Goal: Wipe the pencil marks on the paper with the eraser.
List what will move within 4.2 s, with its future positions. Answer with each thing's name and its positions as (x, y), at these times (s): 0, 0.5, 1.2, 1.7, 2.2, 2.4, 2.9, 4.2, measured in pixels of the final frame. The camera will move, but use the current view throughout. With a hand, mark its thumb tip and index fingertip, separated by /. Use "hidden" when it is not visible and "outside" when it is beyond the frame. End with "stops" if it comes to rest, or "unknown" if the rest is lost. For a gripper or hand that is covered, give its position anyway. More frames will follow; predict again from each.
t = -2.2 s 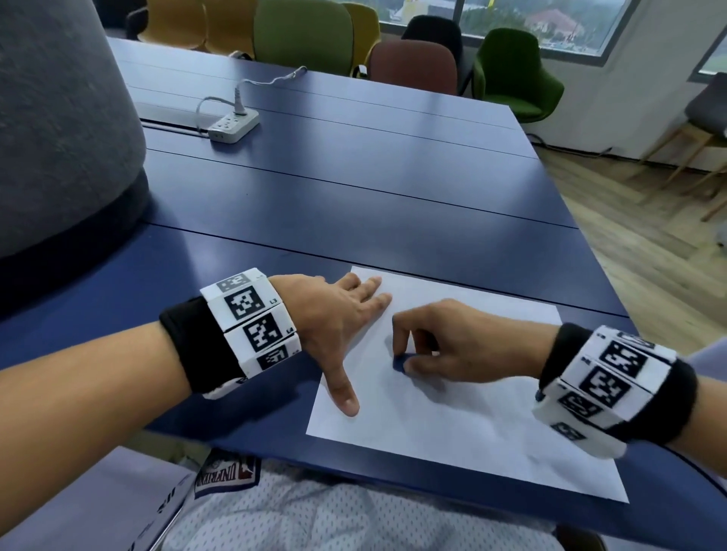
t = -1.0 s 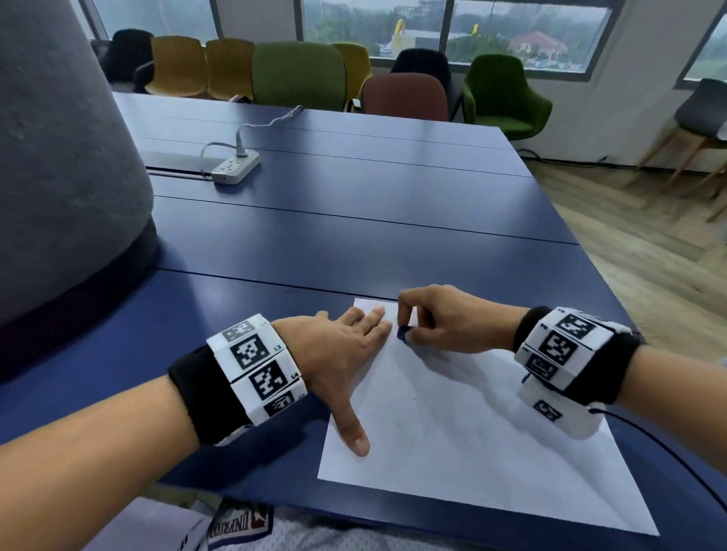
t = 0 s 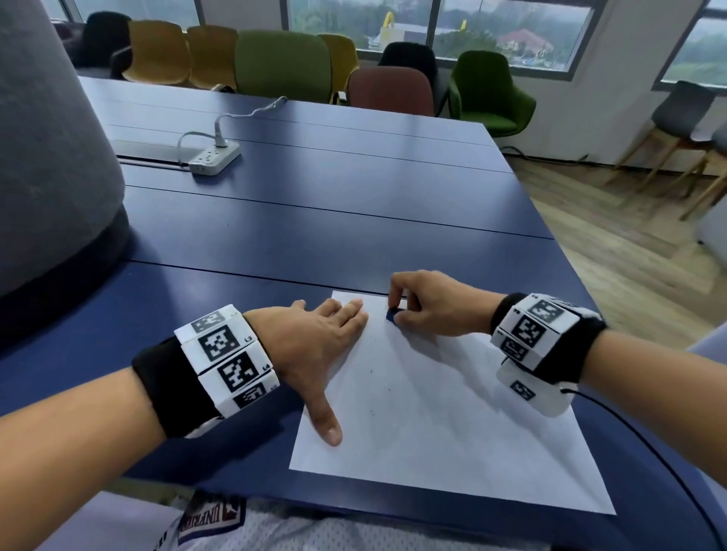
small blue eraser: (393, 315) (394, 333) (395, 311) (387, 347) (395, 336) (389, 372) (394, 355) (389, 390)
left hand: (334, 439)/(365, 308) (333, 439)/(369, 311) (331, 441)/(371, 313) (332, 439)/(370, 311) (331, 439)/(371, 309) (331, 440)/(374, 312) stops
right hand: (393, 315)/(395, 311) (397, 333)/(396, 327) (395, 312)/(396, 306) (389, 349)/(390, 341) (394, 338)/(397, 333) (391, 370)/(391, 365) (393, 358)/(396, 352) (391, 392)/(387, 391)

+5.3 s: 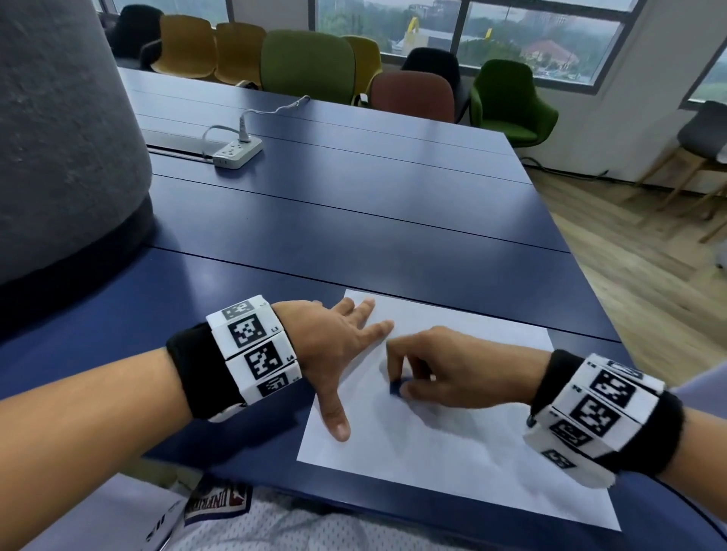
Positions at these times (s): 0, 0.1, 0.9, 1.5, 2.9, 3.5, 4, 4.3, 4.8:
small blue eraser: (396, 387) (402, 385) (403, 337) (413, 333) (411, 434) (417, 323) (409, 378) (415, 381) (419, 388)
right hand: (399, 387)/(395, 385) (404, 388)/(404, 385) (404, 341)/(406, 333) (410, 336)/(417, 331) (412, 432)/(414, 421) (416, 326)/(420, 319) (411, 381)/(414, 374) (416, 386)/(419, 379) (419, 389)/(422, 381)

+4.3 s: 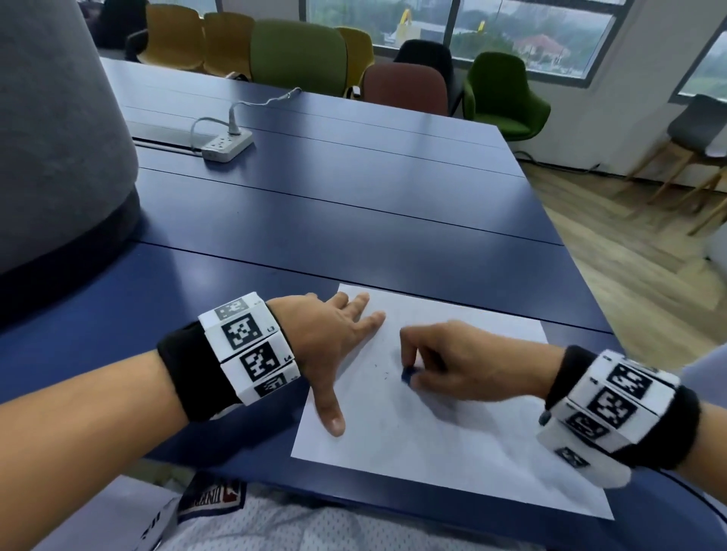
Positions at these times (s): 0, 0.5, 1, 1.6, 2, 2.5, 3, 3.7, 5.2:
small blue eraser: (409, 374) (413, 381) (416, 333) (421, 317) (413, 313) (405, 356) (439, 404) (496, 452) (494, 455)
left hand: (334, 432)/(383, 308) (334, 435)/(397, 317) (333, 434)/(398, 316) (337, 440)/(402, 316) (338, 442)/(401, 316) (332, 434)/(398, 316) (333, 434)/(384, 311) (432, 514)/(461, 403) (462, 416)/(458, 342)
right hand: (410, 379)/(413, 372) (413, 382)/(416, 374) (415, 337)/(422, 331) (418, 319)/(424, 313) (411, 316)/(415, 309) (406, 360)/(409, 353) (438, 404)/(442, 400) (491, 458)/(483, 395) (489, 452)/(491, 381)

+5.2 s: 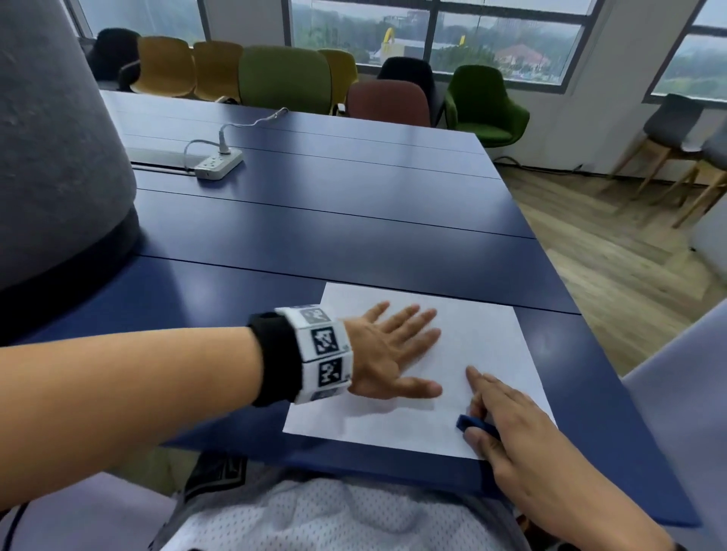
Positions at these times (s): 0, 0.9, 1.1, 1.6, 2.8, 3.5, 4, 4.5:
small blue eraser: (467, 423) (466, 422) (465, 417) (463, 295) (400, 315) (417, 307) (408, 327) (401, 327)
left hand: (437, 390)/(434, 327) (391, 371)/(392, 314) (371, 354)/(350, 289) (372, 376)/(386, 297) (369, 386)/(388, 300) (366, 385)/(398, 298) stops
right hand: (462, 420)/(463, 359) (462, 421)/(457, 366) (460, 416)/(456, 366) (455, 304)/(439, 284) (397, 312)/(402, 308) (412, 302)/(420, 299) (407, 321)/(415, 317) (400, 324)/(407, 319)

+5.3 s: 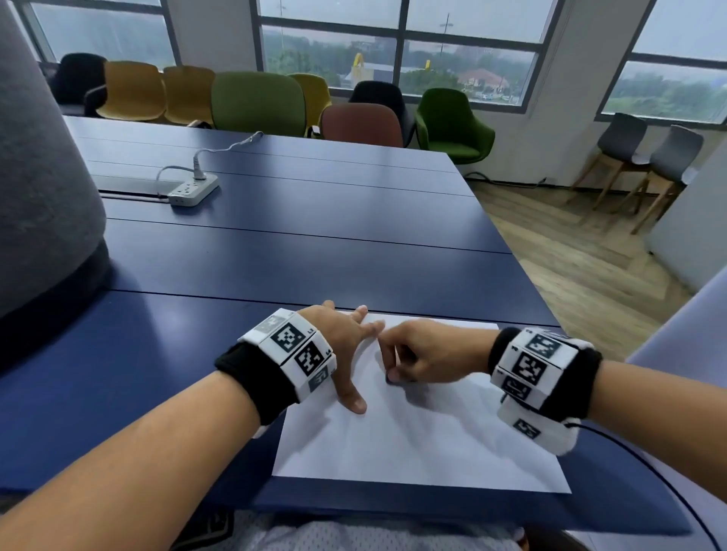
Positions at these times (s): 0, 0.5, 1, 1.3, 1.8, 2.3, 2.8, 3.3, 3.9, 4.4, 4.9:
small blue eraser: (391, 379) (389, 358) (396, 411) (395, 431) (390, 408) (416, 446) (402, 412) (402, 397) (390, 328) (402, 371) (407, 345)
right hand: (388, 375)/(391, 368) (387, 355)/(392, 348) (394, 406)/(399, 401) (393, 426)/(396, 421) (389, 406)/(396, 403) (414, 445)/(414, 437) (400, 409)/(403, 403) (401, 401)/(405, 396) (389, 326)/(392, 321) (402, 369)/(408, 361) (402, 343)/(409, 334)

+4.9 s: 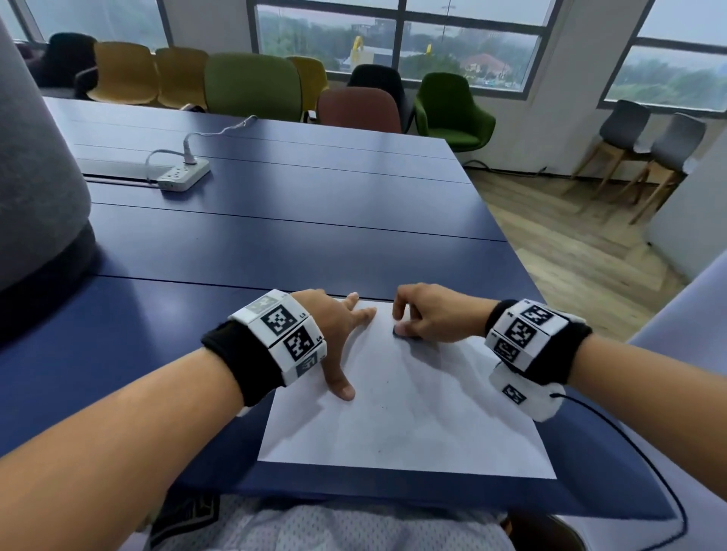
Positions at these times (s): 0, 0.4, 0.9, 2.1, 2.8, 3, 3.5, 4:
small blue eraser: (396, 332) (394, 319) (387, 339) (393, 343) (392, 364) (412, 408) (399, 370) (407, 396)
right hand: (392, 330)/(399, 320) (390, 314)/(400, 310) (385, 333)/(397, 327) (392, 342)/(398, 337) (391, 363)/(399, 357) (411, 405)/(416, 398) (397, 371)/(408, 365) (406, 395)/(410, 387)

